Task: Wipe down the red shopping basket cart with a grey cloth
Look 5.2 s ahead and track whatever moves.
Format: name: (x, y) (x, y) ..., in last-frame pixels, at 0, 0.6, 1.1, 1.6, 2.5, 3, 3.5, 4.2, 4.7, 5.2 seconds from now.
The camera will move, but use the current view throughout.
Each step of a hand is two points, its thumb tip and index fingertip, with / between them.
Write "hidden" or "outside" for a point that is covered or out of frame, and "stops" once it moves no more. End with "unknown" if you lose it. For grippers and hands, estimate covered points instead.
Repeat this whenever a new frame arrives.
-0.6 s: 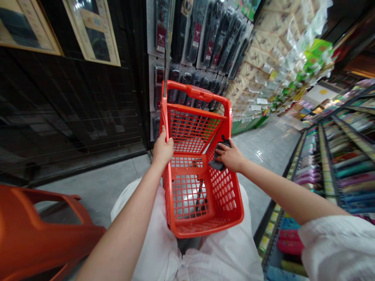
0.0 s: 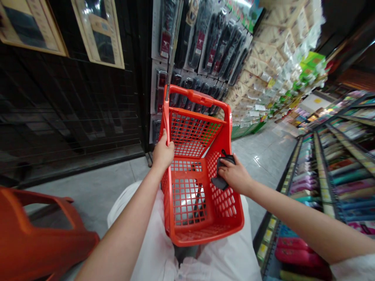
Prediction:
grey cloth: (222, 173) (213, 168) (217, 175) (207, 171) (210, 152) (202, 166) (205, 165) (211, 163) (211, 201) (209, 171)
right hand: (224, 175)/(220, 177) (216, 176)/(214, 173) (222, 180)/(218, 182) (211, 176)/(208, 177) (210, 155)/(210, 154) (202, 171)/(202, 169) unknown

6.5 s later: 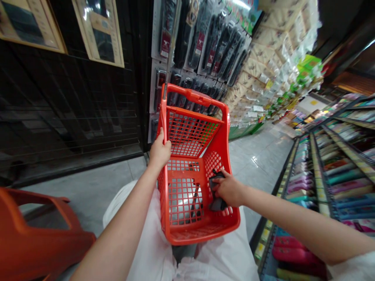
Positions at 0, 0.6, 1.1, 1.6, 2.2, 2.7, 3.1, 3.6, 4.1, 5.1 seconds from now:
grey cloth: (217, 193) (218, 156) (223, 206) (219, 138) (203, 158) (197, 163) (188, 162) (182, 163) (171, 159) (170, 159)
right hand: (223, 199)/(220, 201) (223, 161)/(217, 160) (230, 214)/(221, 213) (220, 140)/(217, 140) (202, 159)/(202, 158) (197, 165)/(197, 166) (184, 167)/(187, 160) (185, 165)/(181, 162) (163, 164)/(161, 161) (163, 165)/(159, 162)

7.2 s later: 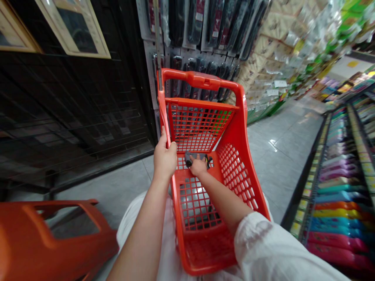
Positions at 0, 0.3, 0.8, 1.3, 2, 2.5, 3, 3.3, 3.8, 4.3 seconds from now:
grey cloth: (195, 160) (184, 170) (205, 175) (202, 188) (197, 212) (225, 194) (214, 158) (215, 166) (218, 164) (226, 141)
right hand: (191, 166)/(191, 156) (185, 182)/(175, 172) (204, 183)/(203, 171) unknown

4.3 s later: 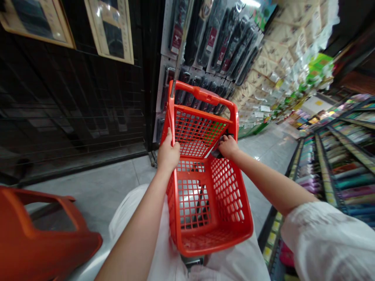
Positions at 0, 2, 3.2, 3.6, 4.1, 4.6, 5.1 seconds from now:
red shopping basket cart: (205, 169) (206, 168) (205, 165) (206, 166) (209, 168) (216, 166) (216, 153)
grey cloth: (219, 148) (207, 168) (227, 179) (229, 149) (241, 206) (240, 174) (228, 166)
left hand: (176, 143)/(169, 127) (178, 144)/(172, 127) (177, 142)/(171, 125) (177, 141)/(172, 124) (181, 141)/(178, 125) (192, 136)/(192, 123) (194, 157)/(188, 145)
right hand: (220, 148)/(221, 150) (205, 175)/(202, 171) (233, 186)/(229, 183) (236, 157)/(226, 152) (248, 215)/(237, 206) (244, 180)/(237, 174) (233, 173)/(228, 165)

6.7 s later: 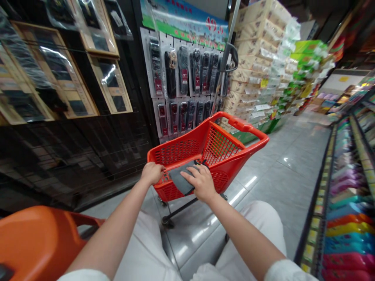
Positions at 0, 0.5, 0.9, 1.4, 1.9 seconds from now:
red shopping basket cart: (202, 158) (194, 161) (194, 161) (192, 160) (187, 159)
grey cloth: (185, 178) (213, 162) (242, 153) (242, 148) (246, 136)
left hand: (163, 171)/(165, 170) (166, 167)/(166, 172) (192, 167)/(183, 178) (188, 171)/(174, 178) (205, 165)/(197, 174)
right hand: (192, 181)/(181, 173) (218, 170)/(210, 159) (247, 160)/(240, 150) (244, 154)/(239, 147) (245, 141)/(242, 135)

